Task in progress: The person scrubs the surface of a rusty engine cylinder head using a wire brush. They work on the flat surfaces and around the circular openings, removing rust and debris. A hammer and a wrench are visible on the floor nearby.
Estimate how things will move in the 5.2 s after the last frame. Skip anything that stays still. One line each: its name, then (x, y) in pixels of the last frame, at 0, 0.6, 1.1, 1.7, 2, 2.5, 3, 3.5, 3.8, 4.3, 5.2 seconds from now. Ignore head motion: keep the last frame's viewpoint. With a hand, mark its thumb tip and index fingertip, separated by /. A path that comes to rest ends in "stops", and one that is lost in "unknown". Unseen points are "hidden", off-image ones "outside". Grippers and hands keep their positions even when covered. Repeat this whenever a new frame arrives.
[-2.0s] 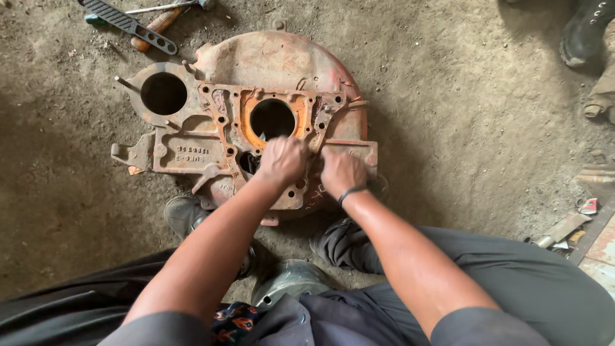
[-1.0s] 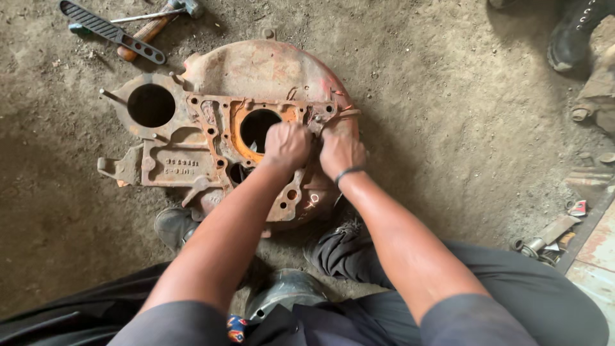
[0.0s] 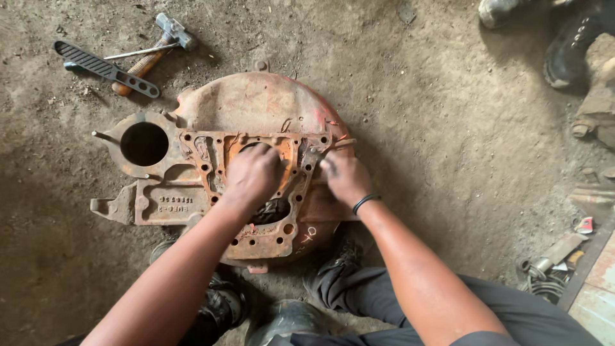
flat metal scraper blade: (325, 163) (329, 128) (355, 120) (343, 122) (339, 126) (343, 136) (346, 141) (350, 139) stops
left hand: (283, 160)/(276, 160) (267, 188)/(258, 166) (302, 194)/(295, 165) (315, 159)/(312, 148) (311, 148)/(311, 144) (288, 129)/(288, 124) (314, 185)/(302, 139) (321, 202)/(311, 151) (323, 204)/(311, 151) (324, 207)/(310, 154) (325, 209)/(310, 156)
right hand: (325, 162)/(329, 165) (330, 143)/(330, 145) (352, 132)/(350, 141) (343, 134)/(341, 142) (340, 139)/(340, 145) (346, 149)/(345, 143) (354, 152)/(349, 129) (350, 140)/(349, 141) (350, 141)/(347, 138) (356, 147)/(353, 128) (353, 145)/(344, 138)

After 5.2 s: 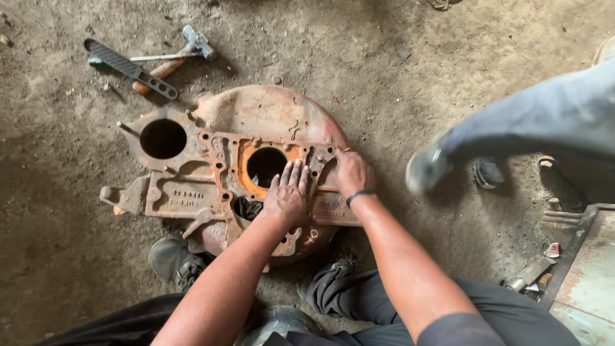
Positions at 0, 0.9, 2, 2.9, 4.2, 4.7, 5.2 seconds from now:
flat metal scraper blade: (341, 152) (335, 151) (336, 154) (333, 154) (336, 146) (331, 146) (327, 146)

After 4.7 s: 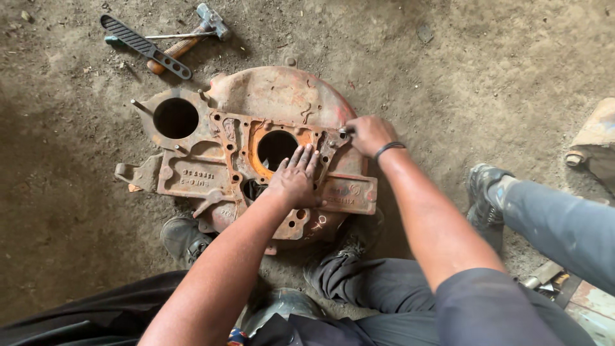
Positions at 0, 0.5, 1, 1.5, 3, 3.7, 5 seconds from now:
flat metal scraper blade: (346, 131) (342, 130) (350, 131) (347, 130) (351, 128) (346, 129) (331, 128)
right hand: (353, 136)/(346, 131) (354, 133)/(341, 130) (361, 133)/(348, 128) (356, 135)/(347, 131) (362, 131)/(350, 129) (354, 134)/(349, 131) (342, 130)/(334, 129)

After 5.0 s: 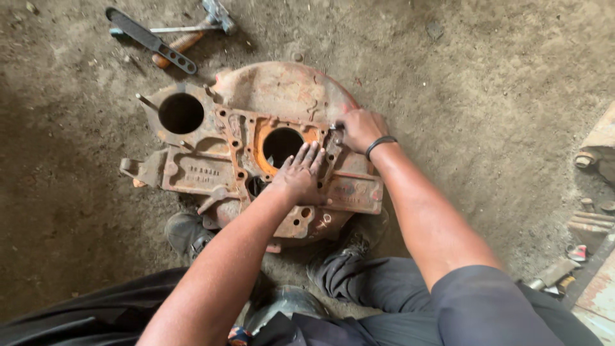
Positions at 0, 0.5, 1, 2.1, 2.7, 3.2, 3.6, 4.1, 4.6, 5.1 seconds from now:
flat metal scraper blade: (337, 126) (348, 128) (337, 126) (344, 135) (340, 133) (346, 134) (344, 132) (345, 130) (345, 129) (350, 139)
right hand: (348, 128)/(340, 126) (358, 131)/(346, 128) (349, 129)/(339, 124) (356, 137)/(343, 134) (351, 135)/(346, 135) (360, 143)/(341, 130) (353, 135)/(341, 128) (358, 139)/(338, 128) (355, 136)/(348, 132) (358, 141)/(352, 141)

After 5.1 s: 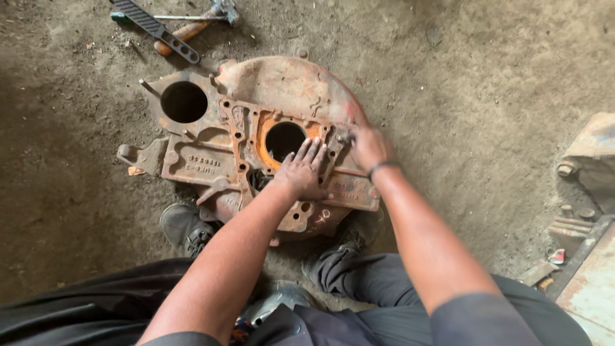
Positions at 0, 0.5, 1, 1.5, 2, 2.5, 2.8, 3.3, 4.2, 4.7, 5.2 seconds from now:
flat metal scraper blade: (350, 138) (350, 142) (353, 143) (353, 135) (341, 164) (332, 174) (324, 177) hidden hidden (315, 186) (294, 198)
left hand: (330, 197)/(323, 143) (332, 196)/(322, 142) (332, 185)/(320, 140) (310, 215)/(294, 156) (290, 216)/(277, 159) (279, 197)/(256, 147) (270, 204)/(253, 147) (272, 205)/(254, 147) (278, 201)/(251, 147) (268, 206)/(252, 146) (259, 200)/(244, 145)
right hand: (358, 140)/(352, 141) (356, 148)/(347, 135) (353, 145)/(353, 142) (355, 138)/(352, 134) (348, 173)/(340, 162) (333, 177)/(336, 177) (334, 184)/(330, 179) (326, 174)/(330, 175) (329, 180)/(329, 177) (322, 188)/(326, 186) (302, 199)/(301, 196)

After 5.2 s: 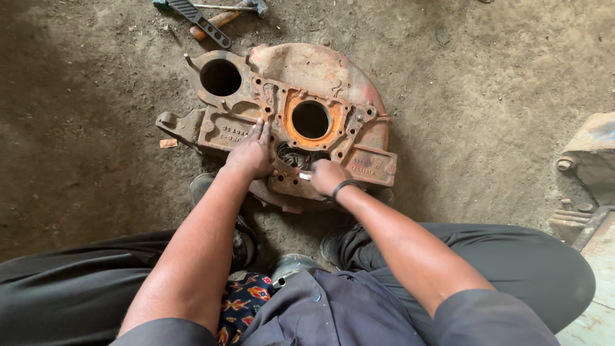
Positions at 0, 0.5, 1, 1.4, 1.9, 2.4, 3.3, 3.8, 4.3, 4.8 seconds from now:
flat metal scraper blade: (307, 176) (295, 175) (291, 177) (299, 187) (304, 188) (313, 194) (304, 178) (293, 175) (303, 177) (288, 165)
right hand: (314, 176)/(313, 174) (301, 177)/(302, 176) (289, 178)/(291, 186) (288, 178)/(293, 187) (299, 181)/(299, 188) (298, 182)/(302, 189) (303, 180)/(315, 178) (293, 174)/(301, 174) (302, 176)/(312, 177) (298, 176)/(294, 170)

